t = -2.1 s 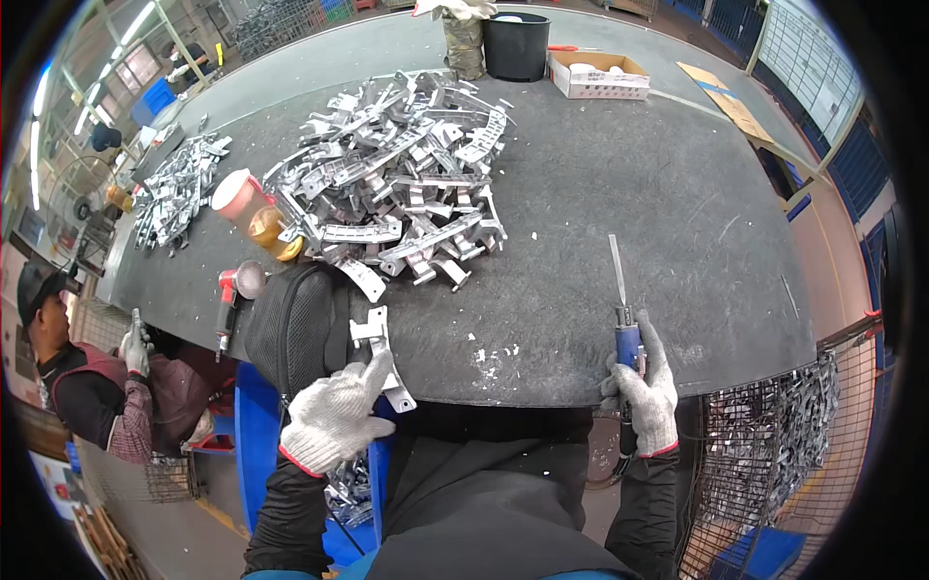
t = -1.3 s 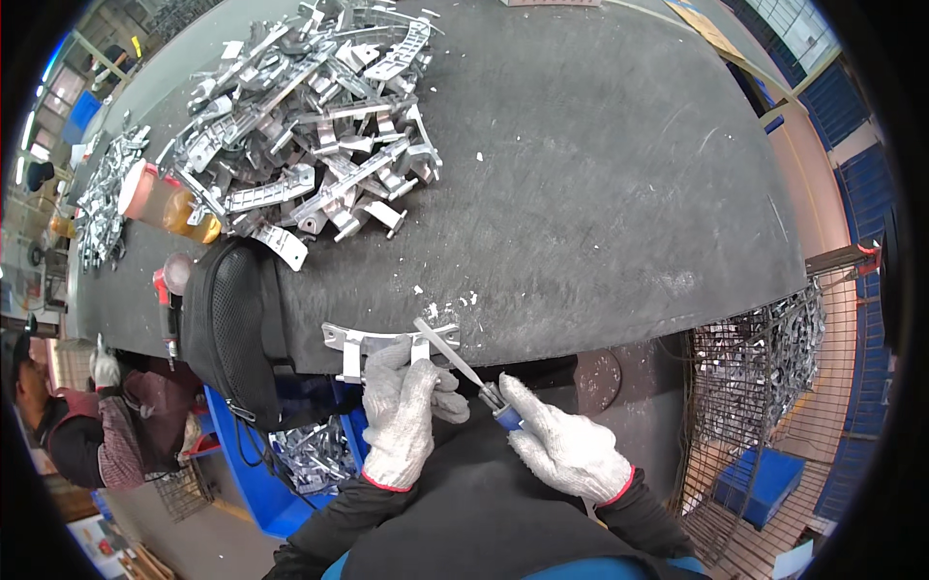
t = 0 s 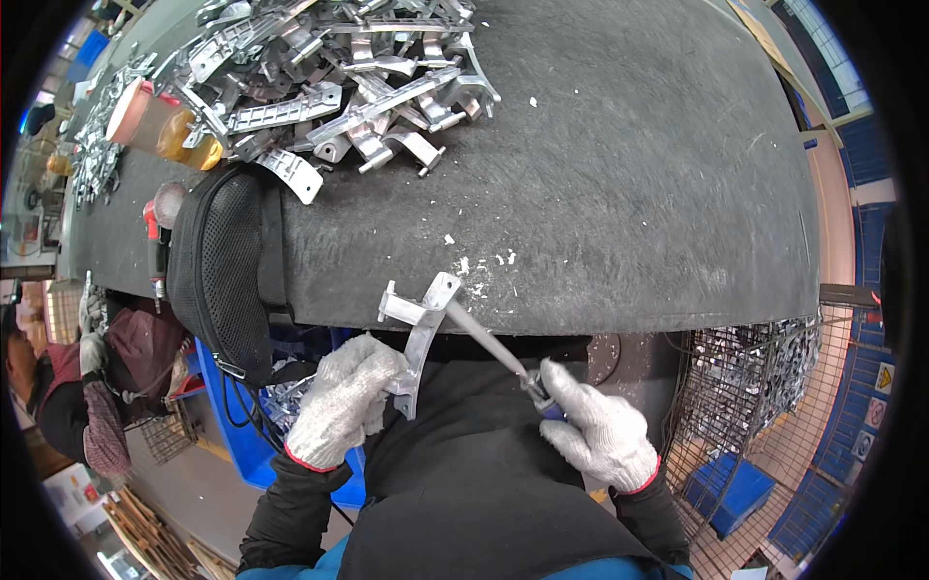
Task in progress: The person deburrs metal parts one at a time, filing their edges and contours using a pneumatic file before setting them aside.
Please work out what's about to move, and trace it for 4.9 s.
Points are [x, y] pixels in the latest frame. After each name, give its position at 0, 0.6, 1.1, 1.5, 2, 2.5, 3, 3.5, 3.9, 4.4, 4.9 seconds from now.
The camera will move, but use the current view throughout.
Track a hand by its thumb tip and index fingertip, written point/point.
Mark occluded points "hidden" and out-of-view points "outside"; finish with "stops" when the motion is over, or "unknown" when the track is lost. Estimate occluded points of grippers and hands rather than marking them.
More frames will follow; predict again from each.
curved silver metal bracket: [418, 342] [412, 342] [424, 281] [420, 276] [417, 276] [415, 274] [421, 277] [467, 300] [465, 296] [460, 296] [427, 291]
blue pneumatic file: [543, 399] [553, 368] [585, 396] [585, 376] [581, 386] [571, 381] [579, 386] [594, 378] [595, 373] [601, 370] [579, 403]
left hand: [394, 352]/[396, 369] [397, 363]/[393, 377] [417, 282]/[399, 266] [408, 264]/[403, 252] [401, 256]/[400, 245] [403, 254]/[400, 241] [405, 261]/[404, 246] [423, 285]/[426, 267] [419, 283]/[426, 266] [423, 281]/[429, 266] [414, 308]/[399, 262]
right hand: [538, 437]/[538, 366] [551, 407]/[550, 340] [592, 423]/[584, 359] [598, 405]/[582, 340] [595, 424]/[580, 352] [590, 417]/[574, 346] [600, 423]/[579, 357] [612, 409]/[598, 352] [604, 404]/[597, 341] [609, 402]/[605, 339] [584, 428]/[571, 378]

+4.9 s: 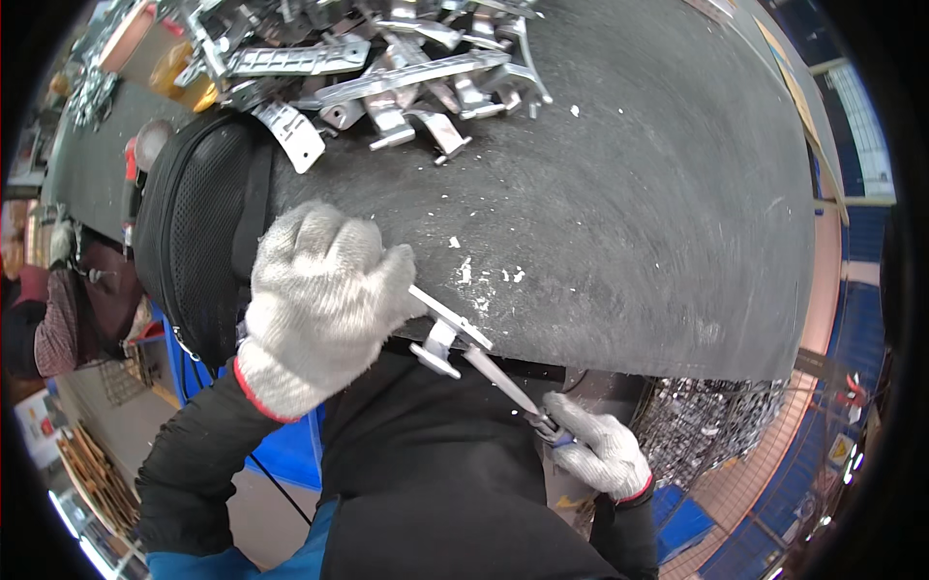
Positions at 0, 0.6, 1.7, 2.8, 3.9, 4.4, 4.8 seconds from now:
curved silver metal bracket: [420, 296] [407, 298] [391, 331] [391, 332] [367, 340] [375, 353] [380, 353]
blue pneumatic file: [552, 431] [525, 412] [509, 431] [509, 444] [524, 444] [495, 443] [503, 434]
left hand: [401, 311]/[395, 259] [398, 310]/[396, 268] [373, 331]/[389, 291] [366, 331]/[384, 294] [341, 362]/[350, 327] [365, 363]/[361, 340] [366, 366]/[365, 342]
right hand: [553, 458]/[547, 403] [538, 432]/[514, 388] [513, 459]/[505, 403] [524, 466]/[497, 413] [540, 466]/[517, 415] [513, 460]/[485, 416] [518, 456]/[494, 406]

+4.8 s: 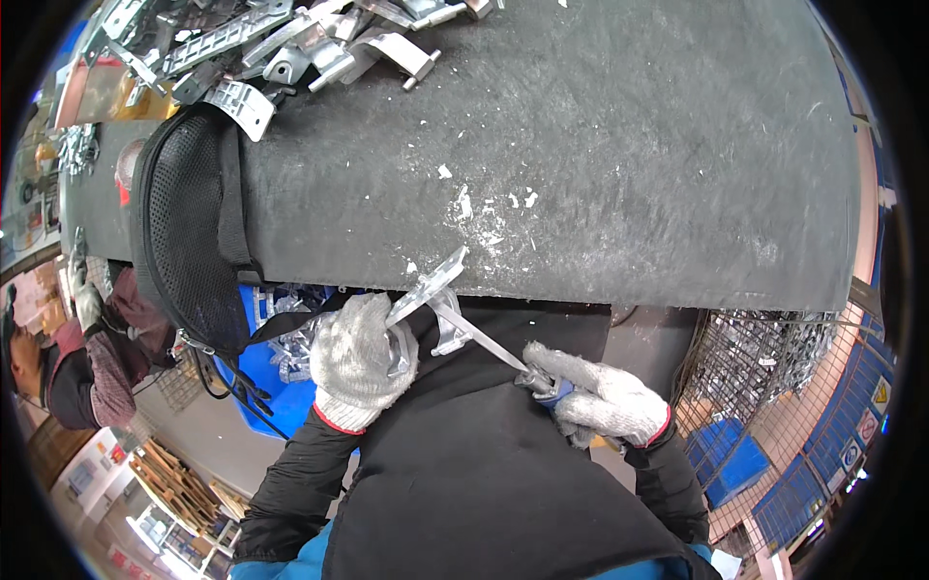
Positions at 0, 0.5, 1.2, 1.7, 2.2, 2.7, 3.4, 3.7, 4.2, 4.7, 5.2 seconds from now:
curved silver metal bracket: [402, 309] [396, 303] [415, 303] [421, 304] [417, 309] [377, 301] [560, 251] [568, 238] [530, 273] [551, 292] [403, 302]
blue pneumatic file: [544, 386] [564, 397] [556, 429] [549, 419] [532, 430] [575, 434] [606, 351] [607, 356] [629, 434] [643, 423] [592, 434]
left hand: [391, 326]/[382, 301] [387, 334]/[382, 301] [407, 341]/[396, 303] [414, 343]/[403, 303] [426, 345]/[407, 301] [393, 368]/[345, 296] [540, 268]/[586, 194] [546, 259]/[577, 188] [510, 307]/[558, 168] [495, 309]/[586, 167] [402, 361]/[377, 298]
right hand: [559, 411]/[534, 353] [563, 435]/[565, 361] [550, 458]/[559, 388] [544, 450]/[546, 379] [539, 452]/[522, 403] [572, 468]/[559, 395] [608, 390]/[614, 297] [607, 400]/[614, 306] [622, 465]/[655, 368] [629, 462]/[659, 362] [586, 473]/[597, 379]

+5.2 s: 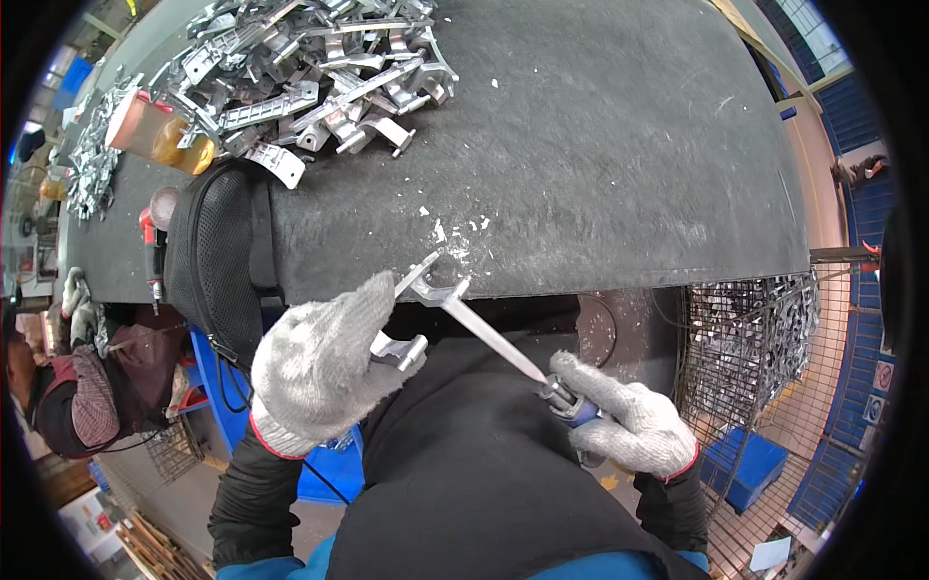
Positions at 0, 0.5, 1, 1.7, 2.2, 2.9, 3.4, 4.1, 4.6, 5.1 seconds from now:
curved silver metal bracket: [398, 294] [396, 236] [406, 262] [415, 265] [417, 267] [429, 269] [438, 289] [437, 274] [454, 257] [435, 240]
blue pneumatic file: [570, 405] [579, 372] [534, 398] [539, 380] [540, 373] [536, 363] [545, 371] [521, 352] [528, 343] [522, 344]
left hand: [399, 356]/[382, 278] [389, 244]/[366, 237] [402, 218]/[382, 198] [404, 217]/[386, 198] [403, 214]/[390, 191] [416, 211]/[400, 180] [418, 224]/[412, 203] [414, 218]/[420, 201] [433, 203]/[440, 174] [448, 225]/[432, 226]
right hand: [575, 440]/[564, 359] [575, 409]/[581, 334] [539, 428]/[533, 360] [541, 411]/[535, 347] [546, 398]/[540, 337] [547, 389]/[534, 332] [544, 403]/[539, 332] [514, 390]/[517, 331] [516, 384]/[527, 324] [515, 372]/[525, 310]

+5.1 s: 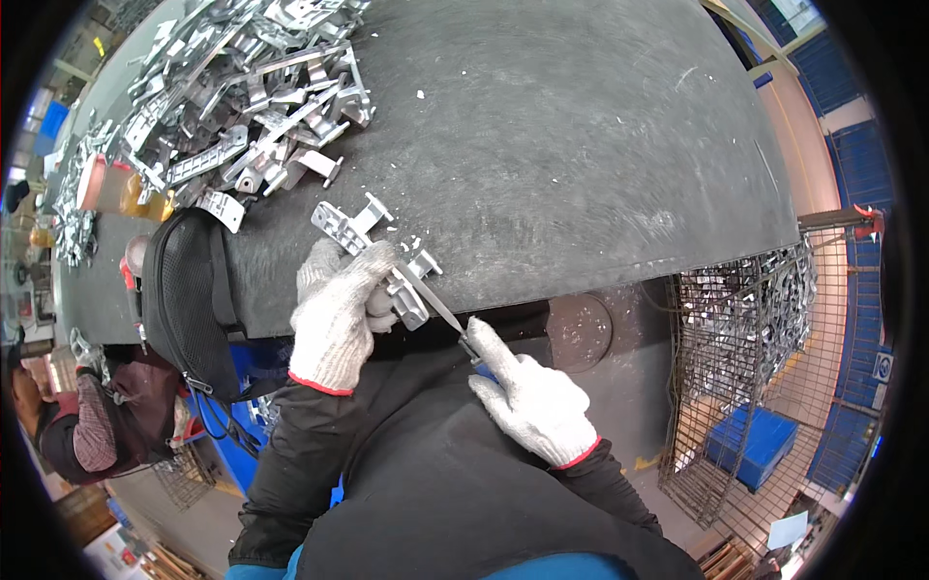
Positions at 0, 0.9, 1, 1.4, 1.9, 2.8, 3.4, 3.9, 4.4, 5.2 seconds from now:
curved silver metal bracket: [374, 261] [384, 253] [393, 265] [402, 390] [401, 393] [375, 377] [382, 358] [379, 346] [349, 374] [378, 330]
blue pneumatic file: [479, 355] [504, 339] [530, 343] [505, 391] [459, 428] [474, 420] [450, 417] [456, 408] [503, 411] [442, 404]
left hand: [383, 246]/[372, 247] [407, 246]/[399, 235] [411, 268]/[408, 252] [413, 419]/[429, 387] [412, 421]/[412, 400] [386, 389]/[399, 367] [394, 390]/[383, 337] [396, 367]/[380, 329] [326, 383]/[388, 375] [395, 337]/[363, 302]
right hand: [475, 384]/[478, 321] [498, 373]/[511, 305] [520, 371]/[540, 299] [514, 429]/[497, 340] [458, 454]/[460, 377] [473, 459]/[476, 375] [450, 461]/[452, 370] [470, 450]/[460, 368] [495, 451]/[500, 352] [445, 442]/[449, 355]

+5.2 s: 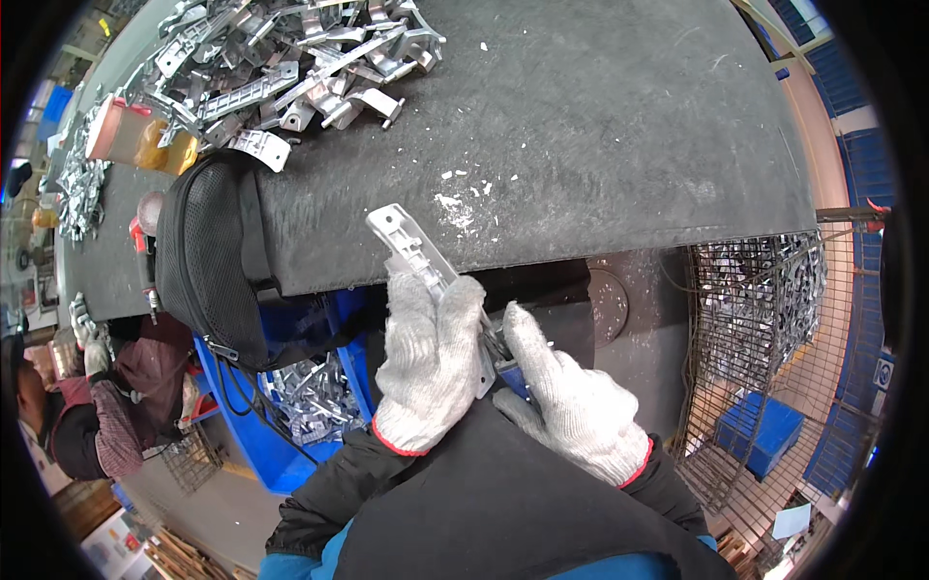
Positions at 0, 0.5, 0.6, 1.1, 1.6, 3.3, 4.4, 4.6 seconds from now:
curved silver metal bracket: [440, 283] [427, 278] [430, 282] [412, 291] [371, 293] [403, 333] [360, 282] [373, 265]
blue pneumatic file: [505, 365] [526, 368] [501, 368] [554, 339] [510, 338] [542, 373] [507, 382] [539, 365]
left hand: [464, 288]/[419, 254] [451, 293]/[426, 265] [455, 292]/[427, 261] [387, 308]/[413, 294] [391, 291]/[388, 294] [341, 294]/[412, 322] [404, 280]/[392, 281] [357, 286]/[392, 291]
right hand: [504, 408]/[516, 310] [515, 405]/[531, 306] [504, 404]/[514, 309] [542, 385]/[557, 286] [519, 405]/[524, 310] [541, 421]/[535, 313] [515, 413]/[490, 357] [535, 406]/[518, 320]

